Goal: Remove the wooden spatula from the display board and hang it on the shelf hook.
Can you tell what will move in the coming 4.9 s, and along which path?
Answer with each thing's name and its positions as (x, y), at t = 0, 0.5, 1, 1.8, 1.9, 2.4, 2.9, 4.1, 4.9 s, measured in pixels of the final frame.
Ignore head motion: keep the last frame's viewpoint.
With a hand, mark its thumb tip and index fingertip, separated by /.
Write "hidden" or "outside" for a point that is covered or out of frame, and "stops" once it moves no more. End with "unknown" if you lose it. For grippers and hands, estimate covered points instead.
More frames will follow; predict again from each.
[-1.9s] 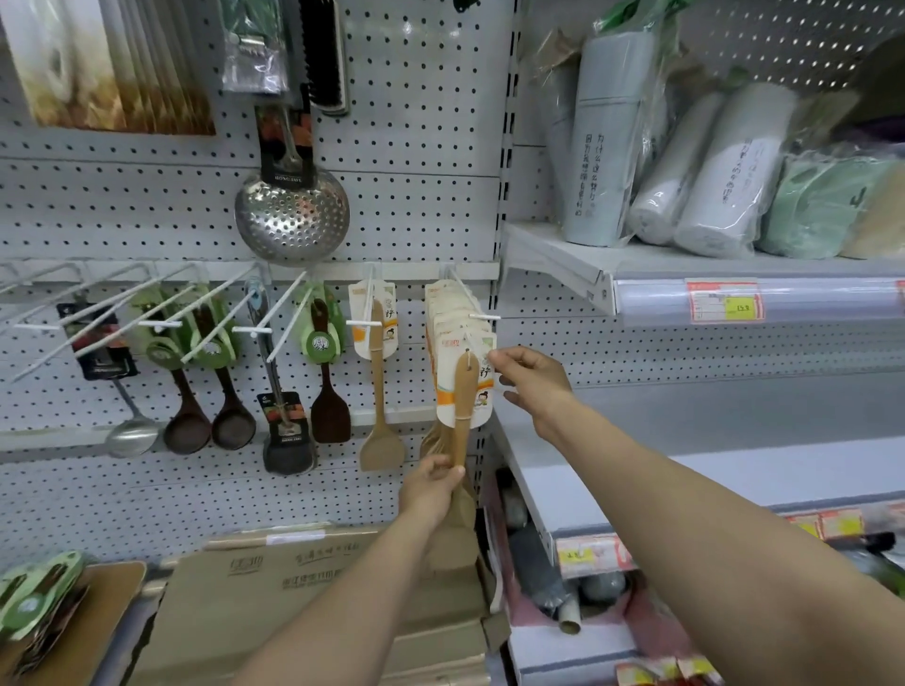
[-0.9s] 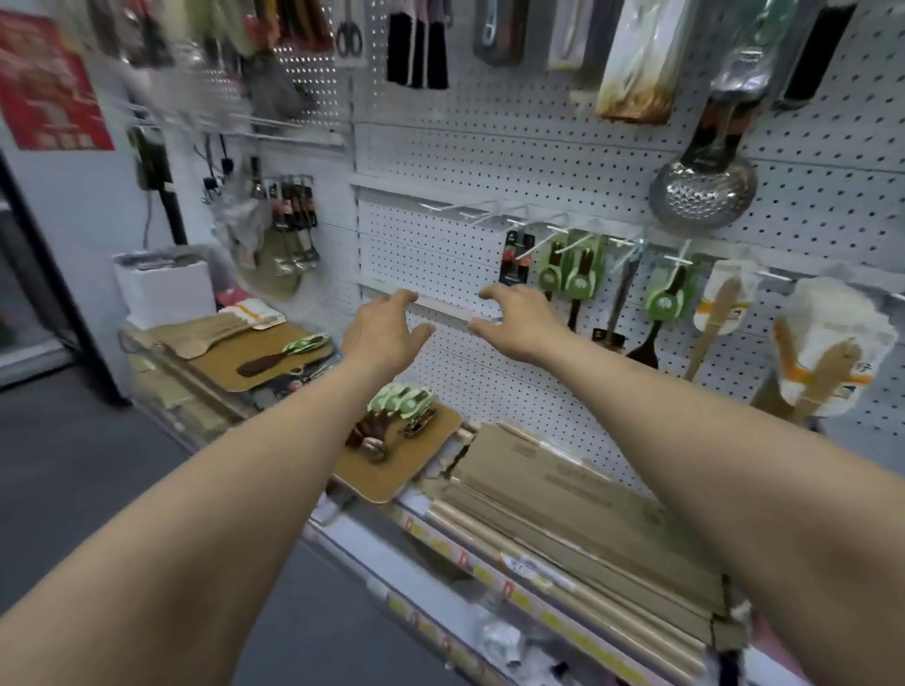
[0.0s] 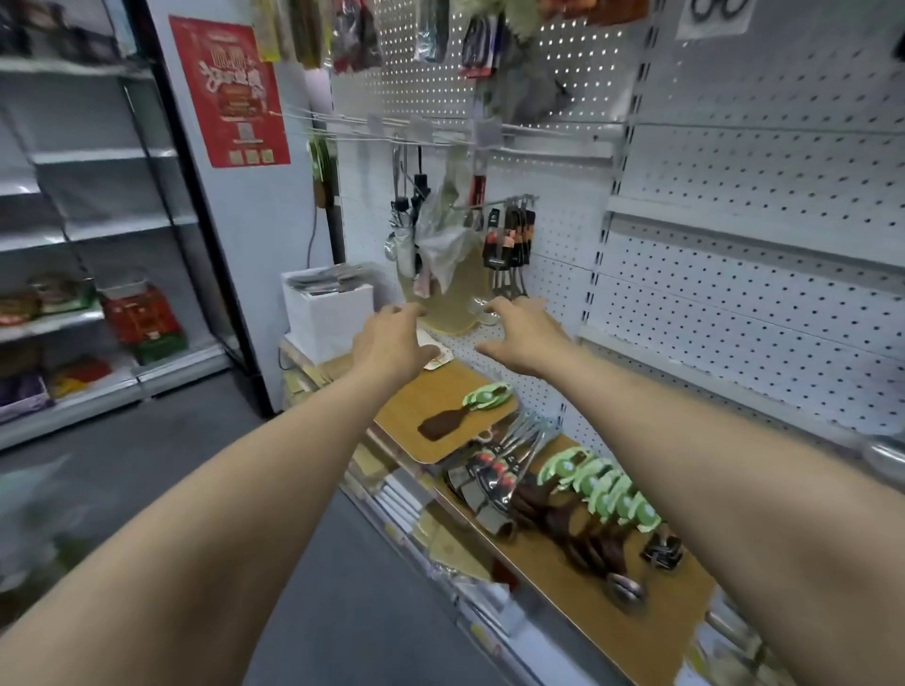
wooden spatula with white and orange label: hidden (398, 373) (398, 373) (398, 373) (399, 374) (407, 383) (411, 379) outside hidden
wooden spatula with white and orange label: hidden hidden (389, 368) (389, 368) (391, 368) (396, 375) (378, 369) (826, 614) outside
left hand: (439, 348)/(423, 311) (365, 286)/(353, 273) (356, 317)/(354, 311) (382, 365)/(383, 368) (387, 368)/(387, 371) (392, 377)/(391, 380) (375, 379)/(373, 379) (814, 623)/(819, 639) outside
right hand: (474, 345)/(487, 307) (398, 290)/(415, 273) (385, 322)/(400, 326) (400, 365)/(397, 373) (405, 368)/(402, 374) (406, 376)/(406, 382) (415, 371)/(410, 376) outside unknown

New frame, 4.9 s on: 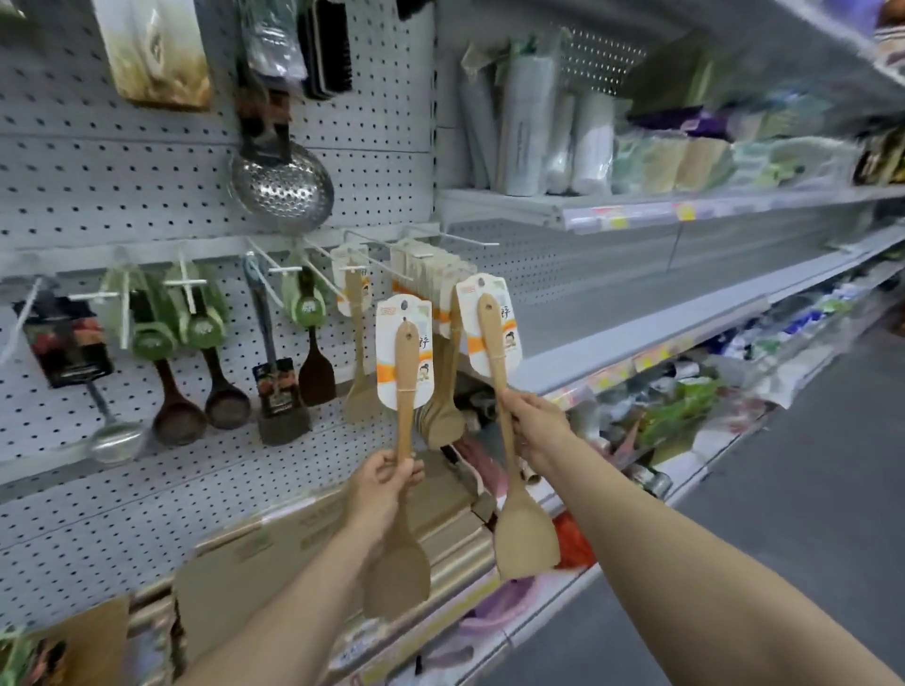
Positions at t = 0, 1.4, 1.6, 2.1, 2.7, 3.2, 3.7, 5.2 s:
wooden spatula with white and orange label: (403, 453) (470, 394) (470, 398) (466, 387) (454, 381) (453, 358) (460, 354) (460, 354)
left hand: (409, 465)/(411, 461) (490, 400)/(492, 399) (490, 397)/(491, 395) (484, 391)/(487, 390) (473, 384)/(475, 383) (447, 382)/(421, 368) outside unknown
right hand: (502, 398)/(499, 404) (492, 288)/(492, 293) (487, 297)/(488, 302) (479, 297)/(484, 297) (470, 294)/(473, 296) (469, 352)/(473, 353) (120, 462)/(132, 389) unknown

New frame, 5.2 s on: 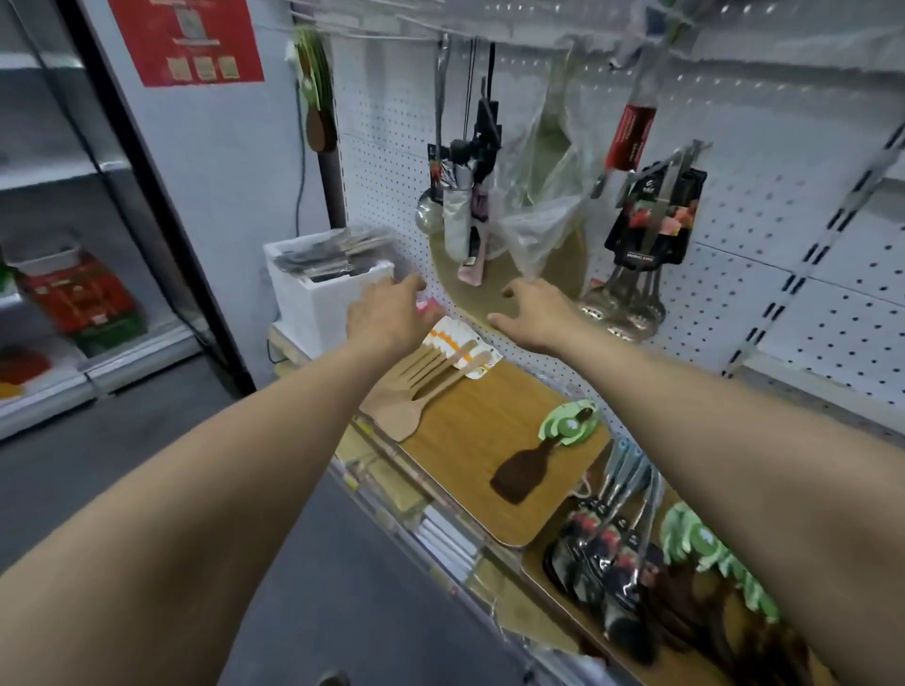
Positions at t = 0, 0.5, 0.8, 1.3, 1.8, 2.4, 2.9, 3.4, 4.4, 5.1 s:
wooden spatula with white and orange label: (431, 395) (431, 395) (431, 395) (435, 391) (451, 405) (621, 560) hidden hidden hidden hidden
wooden spatula with white and orange label: (421, 382) (421, 382) (421, 382) (420, 374) (411, 383) (553, 487) outside hidden hidden hidden
left hand: (439, 303)/(420, 286) (410, 344)/(400, 341) (421, 368)/(412, 371) (418, 375)/(412, 376) (406, 387)/(407, 387) (538, 503)/(529, 505) outside unknown
right hand: (485, 314)/(506, 293) (443, 374)/(461, 378) (438, 377)/(444, 388) (437, 389)/(436, 395) (452, 405)/(453, 405) (626, 554)/(620, 547) unknown

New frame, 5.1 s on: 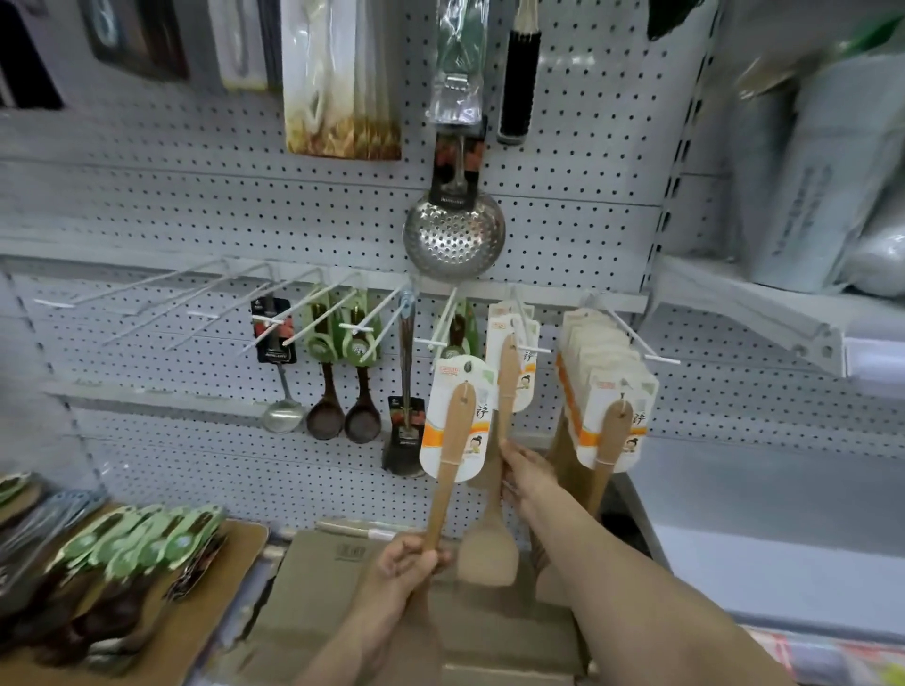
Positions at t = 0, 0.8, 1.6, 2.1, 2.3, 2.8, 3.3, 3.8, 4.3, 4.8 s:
wooden spatula with white and orange label: (436, 523) (487, 564) (504, 536) (497, 452) (497, 434) (500, 425) (500, 418) (500, 418) hidden hidden
left hand: (440, 559)/(438, 555) (491, 602)/(491, 601) (505, 552)/(504, 557) (496, 482)/(495, 490) (500, 465)/(497, 473) (498, 455)/(498, 456) (416, 486)/(406, 454) (26, 526)/outside outside outside
right hand: (498, 445)/(496, 445) (517, 443)/(520, 455) (533, 412)/(530, 423) (523, 372)/(519, 382) (521, 368)/(513, 375) (520, 360)/(512, 367) (462, 446)/(484, 418) (110, 501)/(153, 438) outside outside

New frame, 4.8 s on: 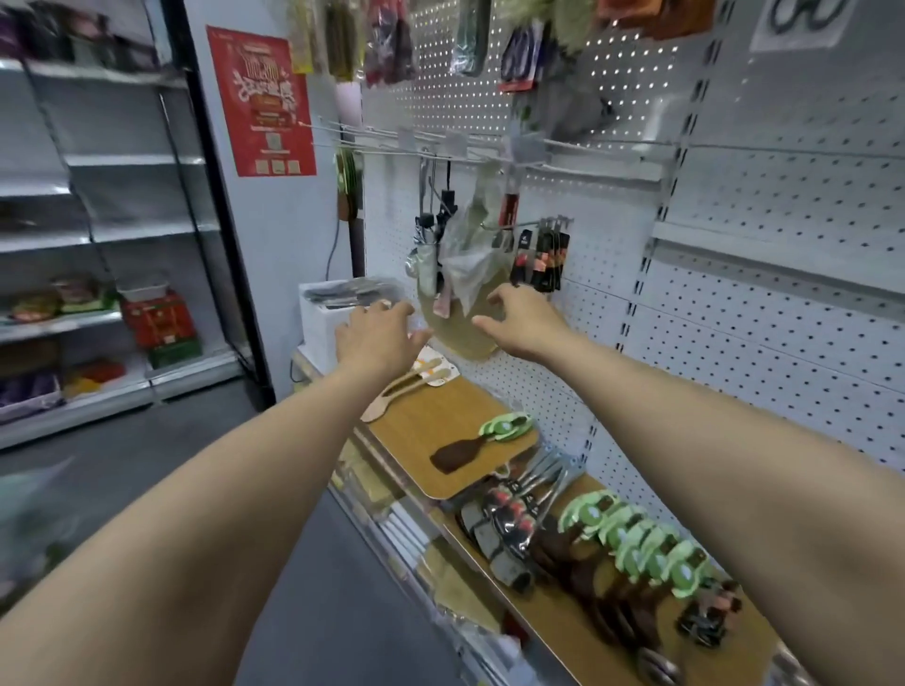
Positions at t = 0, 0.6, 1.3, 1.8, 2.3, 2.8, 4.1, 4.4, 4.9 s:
wooden spatula with white and orange label: (404, 390) (404, 390) (404, 390) (403, 391) (408, 393) (432, 414) outside outside hidden
wooden spatula with white and orange label: hidden (391, 383) (391, 383) (396, 380) (389, 368) (403, 390) outside outside outside
left hand: (428, 329)/(409, 310) (371, 297)/(360, 289) (373, 360)/(369, 363) (394, 383)/(387, 381) (386, 371)/(382, 374) (402, 388)/(401, 392) outside outside outside
right hand: (473, 317)/(490, 301) (391, 294)/(408, 289) (393, 366)/(402, 379) (401, 384)/(403, 389) (404, 388)/(409, 391) (433, 407)/(433, 408) outside outside unknown

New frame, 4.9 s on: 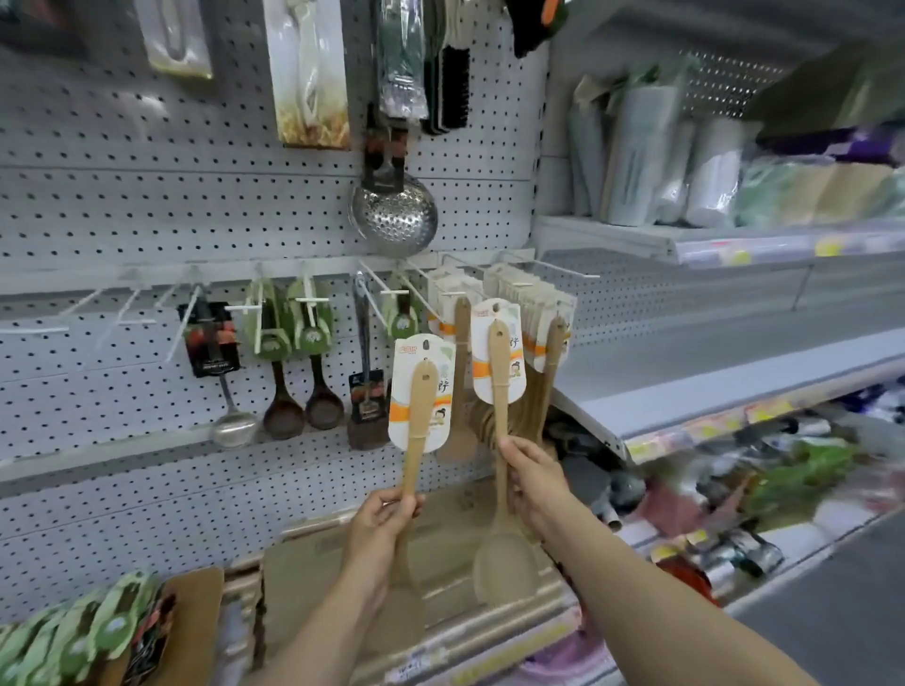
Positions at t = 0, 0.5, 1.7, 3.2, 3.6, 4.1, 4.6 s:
wooden spatula with white and orange label: (502, 446) (523, 432) (484, 353) hidden hidden hidden hidden
wooden spatula with white and orange label: (407, 488) (453, 469) (518, 443) (485, 379) (482, 380) (467, 368) hidden
left hand: (413, 503)/(413, 499) (455, 483)/(453, 477) (513, 457)/(509, 458) (485, 398)/(480, 406) (482, 401)/(477, 401) (331, 429)/(304, 413) outside
right hand: (502, 445)/(495, 446) (519, 429)/(512, 431) (522, 358)/(517, 366) (480, 319)/(475, 330) (485, 337)/(490, 344) (374, 419)/(379, 389) outside

